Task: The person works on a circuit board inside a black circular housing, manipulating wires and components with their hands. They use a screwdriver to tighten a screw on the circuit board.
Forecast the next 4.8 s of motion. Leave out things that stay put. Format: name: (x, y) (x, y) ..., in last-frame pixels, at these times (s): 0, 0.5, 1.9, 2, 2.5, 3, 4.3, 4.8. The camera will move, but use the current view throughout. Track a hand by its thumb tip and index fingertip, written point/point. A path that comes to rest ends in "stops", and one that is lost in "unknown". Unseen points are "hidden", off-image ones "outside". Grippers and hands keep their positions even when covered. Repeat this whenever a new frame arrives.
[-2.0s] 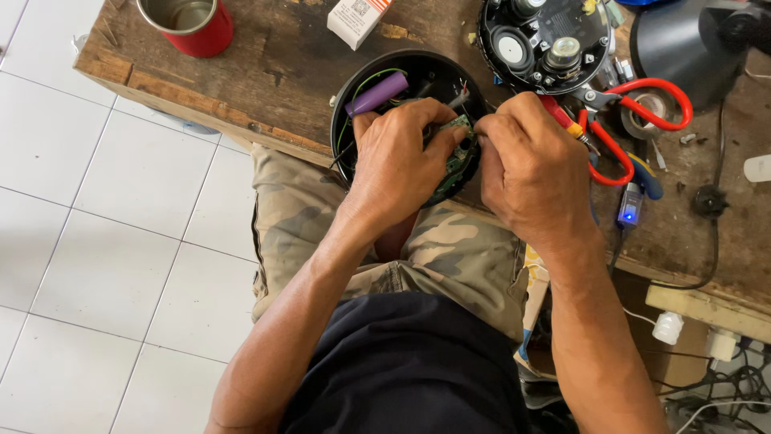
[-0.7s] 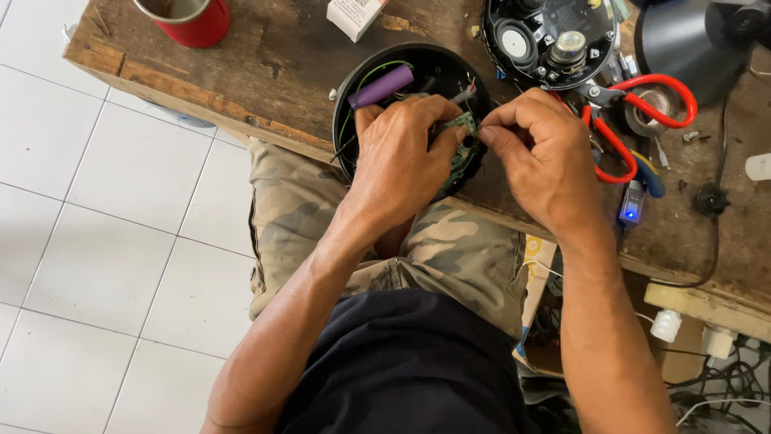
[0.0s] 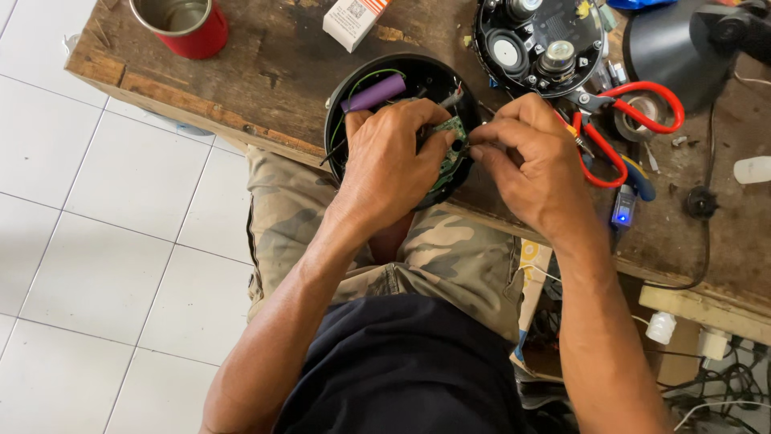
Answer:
left hand: (452, 139)/(452, 121) (447, 141)/(451, 124) (447, 142)/(449, 124) (447, 141)/(450, 123) (448, 141)/(451, 124) (446, 137)/(449, 134) (446, 138)/(447, 148) (452, 139)/(450, 140)
right hand: (473, 144)/(470, 138) (476, 127)/(471, 129) (479, 116)/(479, 123) (479, 116)/(478, 124) (476, 119)/(476, 126) (474, 137)/(470, 138) (491, 140)/(478, 143) (472, 141)/(467, 141)

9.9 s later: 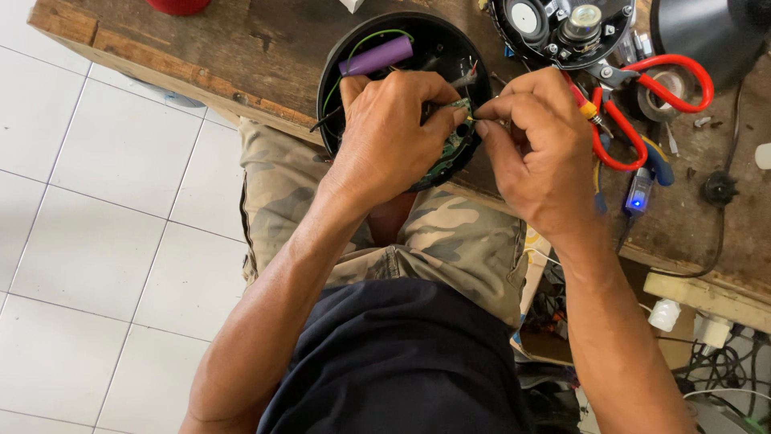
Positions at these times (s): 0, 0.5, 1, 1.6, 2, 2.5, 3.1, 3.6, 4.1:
left hand: (462, 108)/(460, 115) (460, 115)/(459, 115) (460, 115)/(458, 115) (457, 116)/(458, 118) (453, 117)/(453, 120) (455, 116)/(456, 119) (460, 116)/(458, 116) (461, 115)/(461, 115) (458, 116)/(461, 97)
right hand: (484, 119)/(479, 117) (483, 119)/(478, 118) (482, 118)/(479, 121) (484, 119)/(480, 123) (484, 120)/(480, 119) (486, 117)/(481, 119) (485, 120)/(482, 120) (505, 104)/(502, 100) (505, 94)/(499, 91)

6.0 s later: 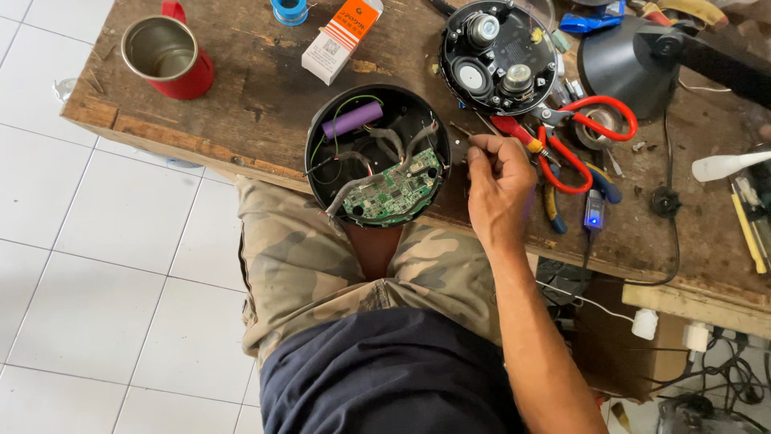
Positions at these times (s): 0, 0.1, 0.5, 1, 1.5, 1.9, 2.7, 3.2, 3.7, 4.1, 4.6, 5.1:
round black plastic housing with purple battery: (378, 156) (378, 156) (378, 156) (381, 152) (380, 135) stops
green circuit board: (393, 192) (393, 192) (393, 192) (403, 188) (400, 169) (395, 157) (399, 170) stops
right hand: (477, 150)/(474, 142) (478, 149)/(475, 142) (478, 153)/(476, 144) (441, 177)/(446, 150) (445, 158)/(449, 133) (455, 154)/(451, 134) (459, 154)/(451, 134) (454, 158)/(451, 135) (453, 159)/(450, 136) (424, 167)/(447, 127) (424, 170)/(448, 128) (427, 168)/(453, 119)

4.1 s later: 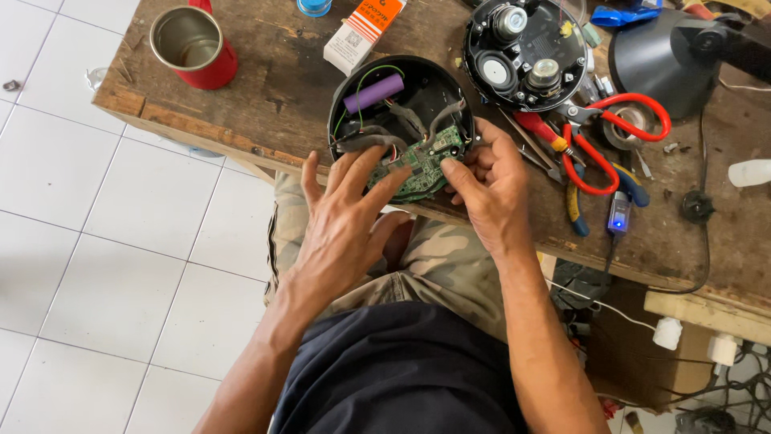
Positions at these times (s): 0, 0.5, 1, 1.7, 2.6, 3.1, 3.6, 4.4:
round black plastic housing with purple battery: (401, 128) (401, 126) (402, 129) (389, 100) (394, 97) (399, 102) (400, 108) (403, 128)
green circuit board: (418, 168) (417, 164) (423, 165) (419, 114) (413, 113) (428, 115) (428, 129) (416, 162)
left hand: (403, 218)/(407, 171) (388, 204)/(394, 187) (418, 200)/(410, 169) (408, 155)/(399, 116) (405, 142)/(404, 116) (401, 161)/(419, 144) (381, 162)/(411, 156) (371, 205)/(326, 168)
right hand: (445, 163)/(470, 123) (445, 166)/(471, 125) (448, 165)/(477, 115) (412, 176)/(455, 91) (406, 172)/(447, 90) (431, 172)/(456, 103) (446, 174)/(454, 120) (421, 157)/(457, 126)

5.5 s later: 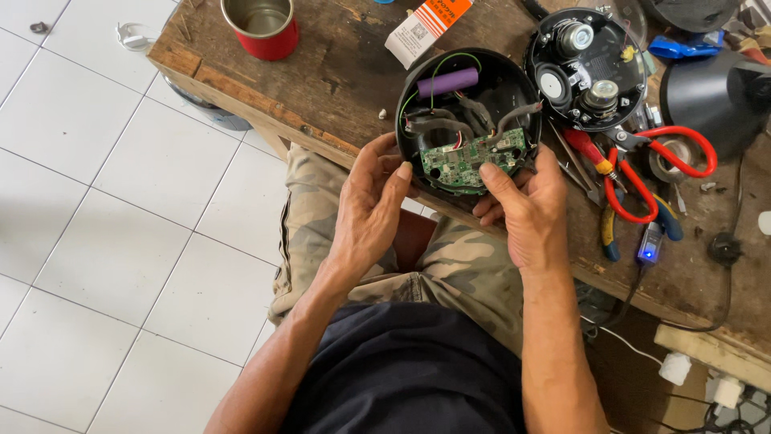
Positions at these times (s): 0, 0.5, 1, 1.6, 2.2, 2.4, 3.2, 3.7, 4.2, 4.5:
round black plastic housing with purple battery: (469, 122) (498, 107) stops
green circuit board: (473, 160) (493, 153) stops
left hand: (407, 166)/(403, 132) (468, 152)/(432, 91) (456, 157)/(432, 82) (456, 158)/(436, 84) (458, 157)/(439, 82) (456, 157)/(441, 80) (433, 157)/(435, 87) (446, 161)/(441, 84) stops
right hand: (484, 165)/(511, 140) (499, 160)/(531, 133) (493, 161)/(529, 137) (494, 164)/(536, 133) (514, 158)/(534, 137) (520, 157)/(528, 144) (501, 162)/(523, 148) stops

